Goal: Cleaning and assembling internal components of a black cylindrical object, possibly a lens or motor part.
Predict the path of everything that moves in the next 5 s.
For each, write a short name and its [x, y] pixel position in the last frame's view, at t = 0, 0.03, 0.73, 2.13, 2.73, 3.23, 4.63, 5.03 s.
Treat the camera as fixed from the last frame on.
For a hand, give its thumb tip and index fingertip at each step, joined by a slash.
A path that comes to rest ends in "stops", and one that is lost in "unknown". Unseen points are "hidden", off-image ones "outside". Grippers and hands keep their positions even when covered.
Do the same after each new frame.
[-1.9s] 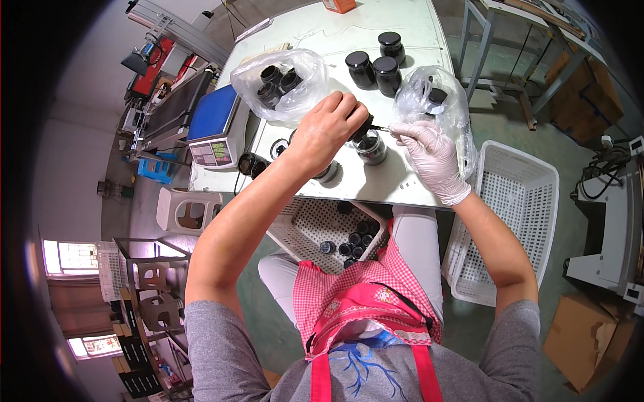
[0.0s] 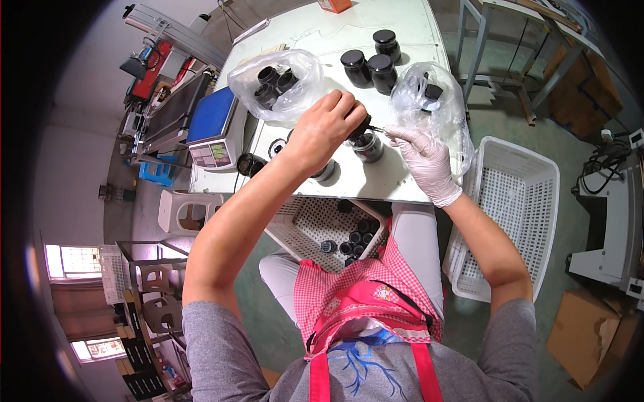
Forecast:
right hand: [398, 143]/[390, 130] [399, 143]/[390, 130] [398, 142]/[390, 129] [398, 141]/[389, 129] [397, 144]/[390, 130] [396, 145]/[389, 131] [394, 140]/[386, 130] [385, 134]/[379, 123]

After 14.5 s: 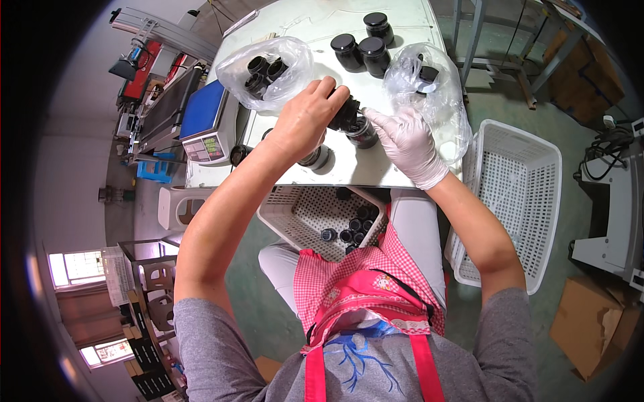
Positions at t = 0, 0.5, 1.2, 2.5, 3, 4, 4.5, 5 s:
right hand: [377, 127]/[366, 111] [387, 127]/[377, 112] [385, 126]/[378, 116] [384, 118]/[374, 110] [377, 114]/[368, 106] [378, 118]/[368, 115] [384, 107]/[370, 104] [381, 116]/[370, 112]

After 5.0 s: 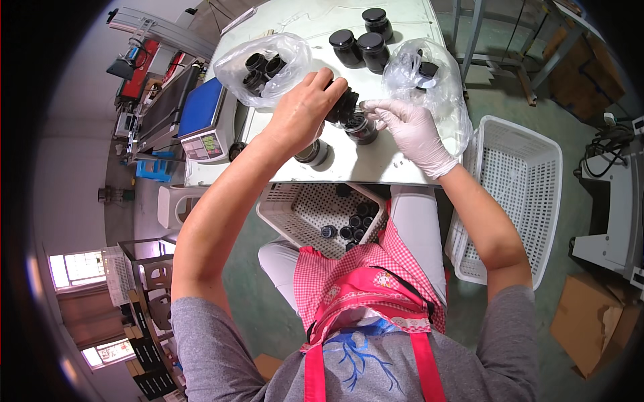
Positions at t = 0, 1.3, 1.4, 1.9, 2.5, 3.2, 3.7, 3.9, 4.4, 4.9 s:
right hand: [379, 112]/[368, 108] [380, 121]/[369, 109] [382, 125]/[373, 112] [385, 119]/[376, 106] [389, 121]/[376, 107] [388, 120]/[378, 108] [385, 118]/[373, 105] [388, 124]/[378, 112] [387, 122]/[377, 110] [377, 120]/[371, 107]

